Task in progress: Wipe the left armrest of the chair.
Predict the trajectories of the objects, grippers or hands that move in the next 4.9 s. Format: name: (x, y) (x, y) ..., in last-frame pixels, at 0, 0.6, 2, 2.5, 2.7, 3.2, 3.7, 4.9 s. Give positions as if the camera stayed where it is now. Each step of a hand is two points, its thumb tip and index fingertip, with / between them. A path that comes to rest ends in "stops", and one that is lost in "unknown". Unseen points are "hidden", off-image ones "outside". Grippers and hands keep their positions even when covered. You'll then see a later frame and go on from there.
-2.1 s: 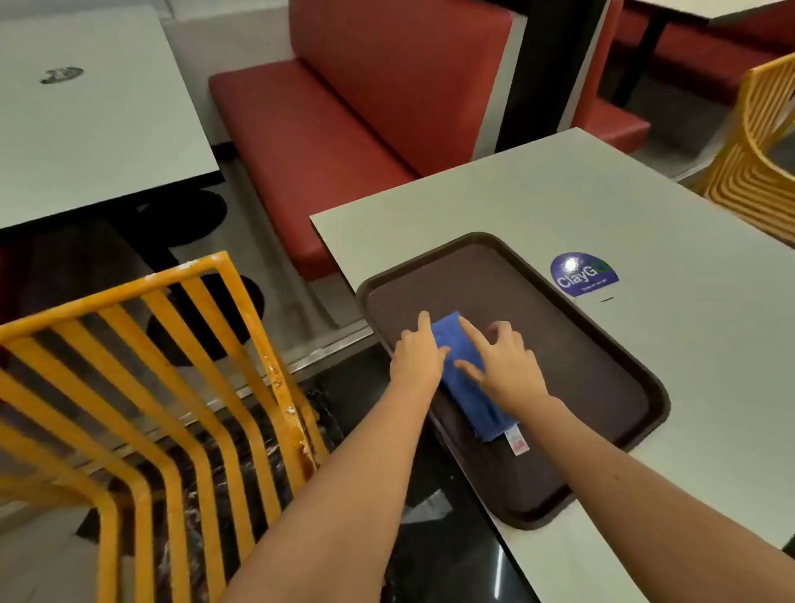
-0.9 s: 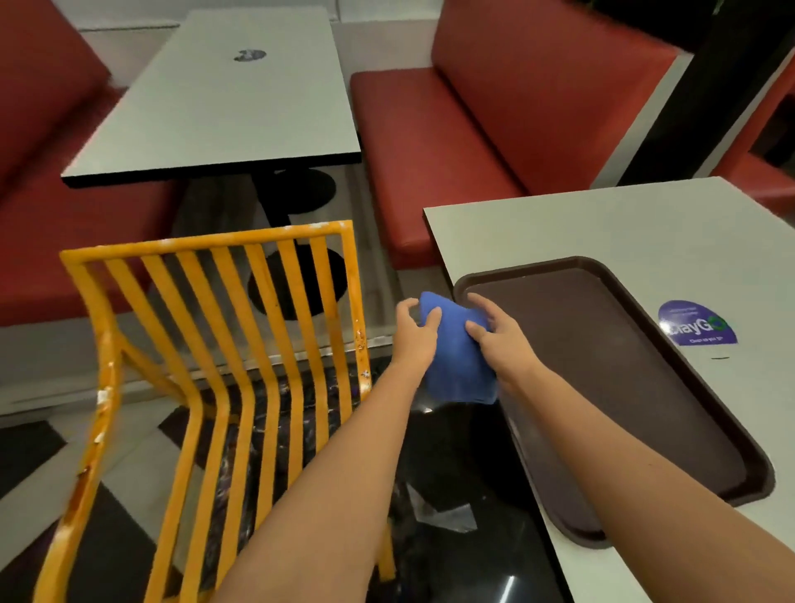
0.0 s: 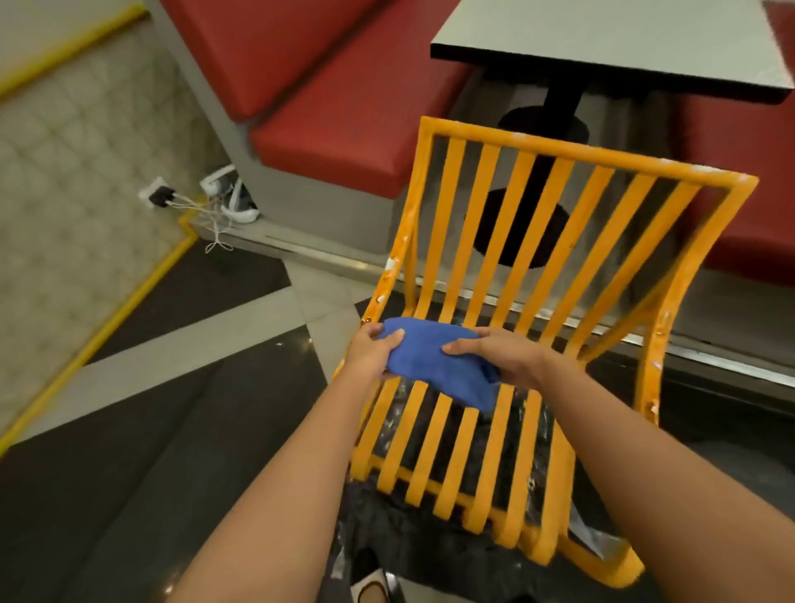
blue cleaning cloth: (439, 359) (358, 351) (344, 367) (346, 351) (341, 368) (349, 347) (347, 346) (351, 337)
left hand: (402, 331)/(391, 327) (313, 376)/(321, 378) (327, 380)/(316, 367) (334, 392)/(322, 376) (333, 392)/(330, 382) (331, 386)/(335, 380) (328, 384)/(322, 375) (328, 384)/(319, 379)
right hand: (434, 351)/(439, 352) (371, 340)/(367, 340) (366, 402)/(341, 361) (369, 378)/(345, 343) (363, 396)/(339, 359) (372, 378)/(347, 341) (360, 368)/(347, 340) (358, 355)/(350, 333)

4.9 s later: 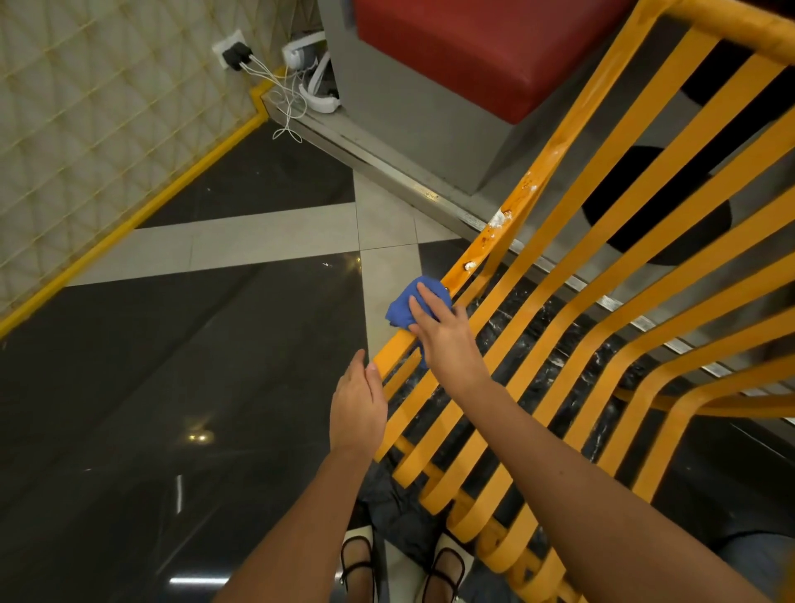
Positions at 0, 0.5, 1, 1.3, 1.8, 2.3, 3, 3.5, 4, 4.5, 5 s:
blue cleaning cloth: (416, 307) (403, 324) (405, 327) (417, 306) (412, 319) (428, 304) (428, 302) (448, 275) (446, 279) (442, 293) (467, 270)
left hand: (372, 362)/(361, 346) (379, 352)/(371, 333) (380, 353)/(369, 334) (378, 354)/(367, 336) (379, 353)/(368, 335) (403, 332)/(393, 312) (398, 335)/(387, 316) (422, 307)/(413, 291) (425, 316)/(409, 297) (424, 318)/(409, 300) (467, 288)/(456, 253)
right hand: (419, 331)/(415, 299) (409, 351)/(405, 314) (411, 350)/(405, 314) (418, 333)/(416, 296) (413, 334)/(411, 303) (431, 310)/(425, 283) (434, 319)/(429, 298) (453, 296)/(450, 277) (450, 300)/(447, 278) (448, 302)/(442, 282) (490, 263)/(469, 230)

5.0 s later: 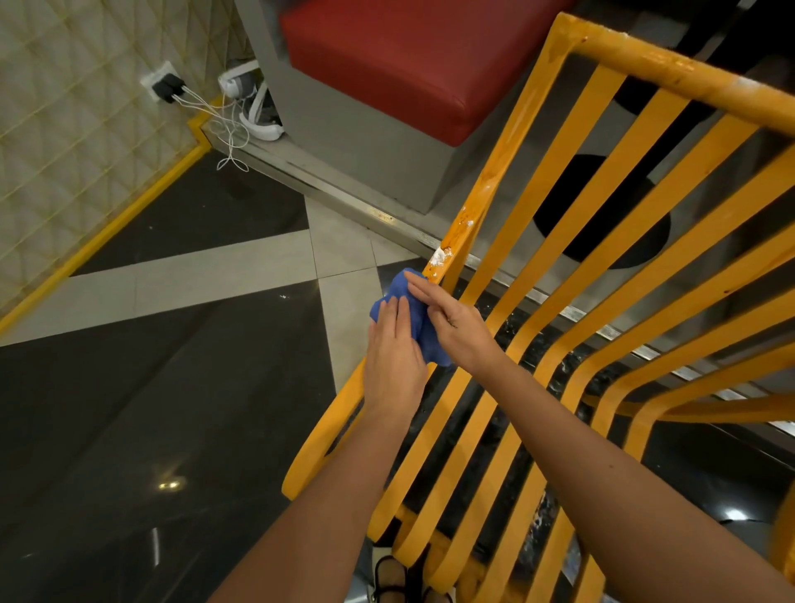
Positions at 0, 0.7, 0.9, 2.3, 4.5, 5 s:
blue cleaning cloth: (411, 313) (428, 306) (431, 303) (453, 267) (466, 243) (476, 226)
left hand: (413, 331)/(399, 295) (430, 306)/(401, 280) (430, 303)/(402, 277) (451, 259)/(427, 226) (454, 250)/(457, 215) (464, 239)/(465, 198)
right hand: (433, 305)/(408, 274) (572, 143)/(569, 99) (590, 130)/(588, 75) (560, 187)/(575, 131) (566, 178)/(581, 123) (571, 176)/(583, 120)

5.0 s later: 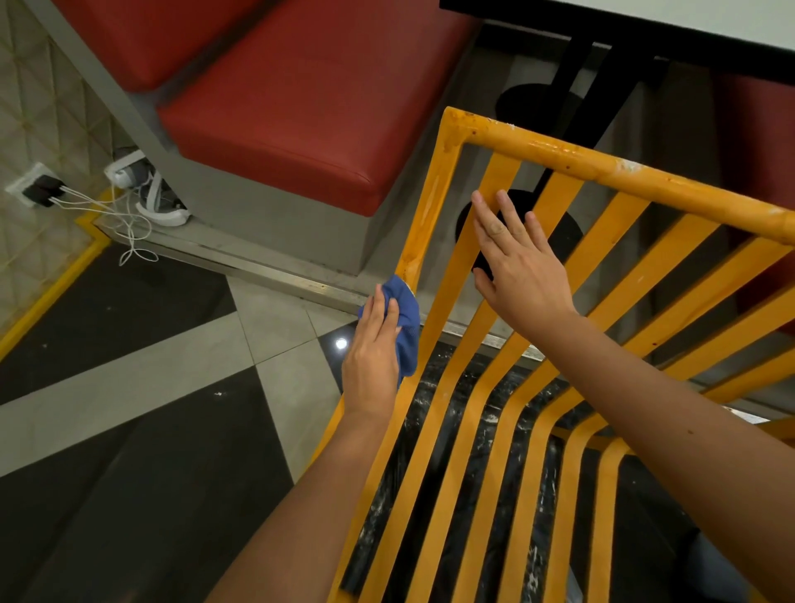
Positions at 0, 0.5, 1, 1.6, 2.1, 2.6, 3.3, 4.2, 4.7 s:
blue cleaning cloth: (400, 323) (397, 337) (403, 325) (390, 329) (383, 307) (379, 323) (368, 356) (361, 355) (365, 369)
left hand: (391, 337)/(382, 297) (387, 350)/(379, 310) (391, 332)/(386, 296) (349, 301)/(386, 292) (344, 367)/(364, 394) (355, 426)/(342, 404) (351, 426)/(342, 424) stops
right hand: (482, 265)/(481, 210) (482, 266)/(480, 211) (473, 266)/(478, 212) (382, 339)/(390, 293) (363, 327)/(372, 324) (411, 345)/(384, 305) (411, 386)/(370, 331) (360, 356)/(365, 316) (361, 374)/(353, 334)

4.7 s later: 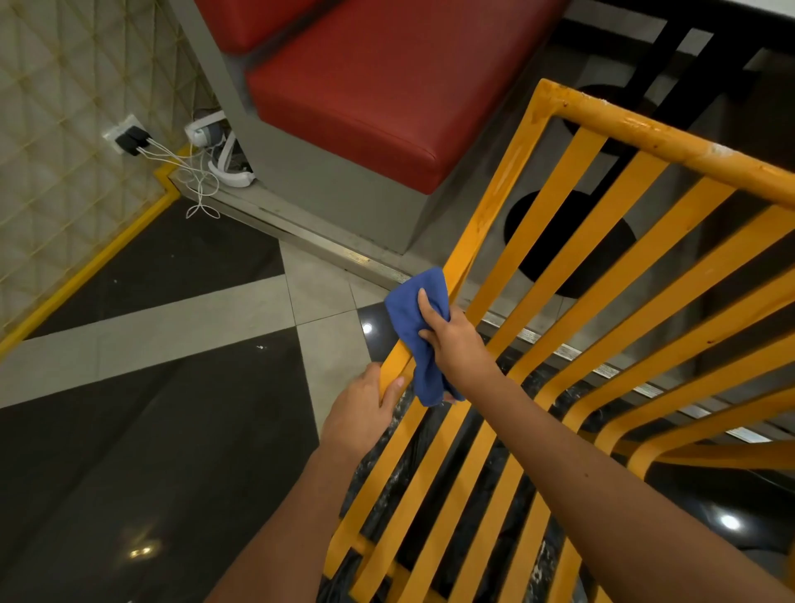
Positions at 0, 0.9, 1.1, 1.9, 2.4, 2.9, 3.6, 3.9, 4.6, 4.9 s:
blue cleaning cloth: (419, 324) (426, 301) (429, 297) (442, 264) (425, 301) (424, 294) (456, 232) (452, 239) (471, 201) (484, 182)
left hand: (399, 374)/(387, 377) (399, 373)/(388, 369) (400, 373)/(389, 370) (403, 372)/(391, 342) (401, 371)/(387, 348) (413, 351)/(403, 341) (424, 329)/(413, 312) (438, 309)/(431, 302) (438, 306)/(432, 297) (461, 281)/(448, 246)
right hand: (415, 328)/(411, 292) (433, 331)/(433, 301) (412, 344)/(421, 299) (431, 315)/(429, 278) (415, 337)/(414, 296) (446, 343)/(419, 295) (477, 278)/(457, 239) (484, 291)/(459, 241) (493, 253)/(475, 207) (514, 236)/(495, 187)

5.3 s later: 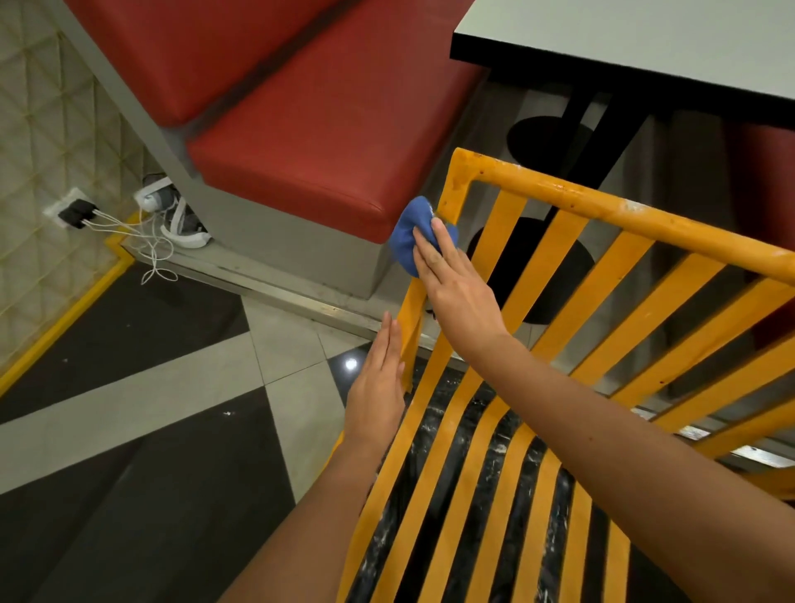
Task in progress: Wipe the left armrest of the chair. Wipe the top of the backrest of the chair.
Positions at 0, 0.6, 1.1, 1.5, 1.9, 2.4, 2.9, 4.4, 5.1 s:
blue cleaning cloth: (419, 236) (414, 250) (418, 237) (447, 178) (445, 167) (444, 163) (477, 189) (509, 190) (510, 186)
left hand: (403, 360)/(390, 313) (389, 347)/(376, 318) (387, 350)/(383, 336) (388, 350)/(385, 335) (387, 353)/(385, 345) (389, 354)/(387, 347) (448, 148)/(450, 109) (510, 169)/(510, 165) (516, 168)/(514, 163)
right hand: (444, 286)/(424, 241) (451, 306)/(422, 260) (453, 280)/(424, 232) (477, 235)/(458, 173) (465, 215)/(456, 156) (464, 199)/(460, 154) (495, 177)/(491, 128) (567, 201)/(572, 177) (567, 197)/(567, 179)

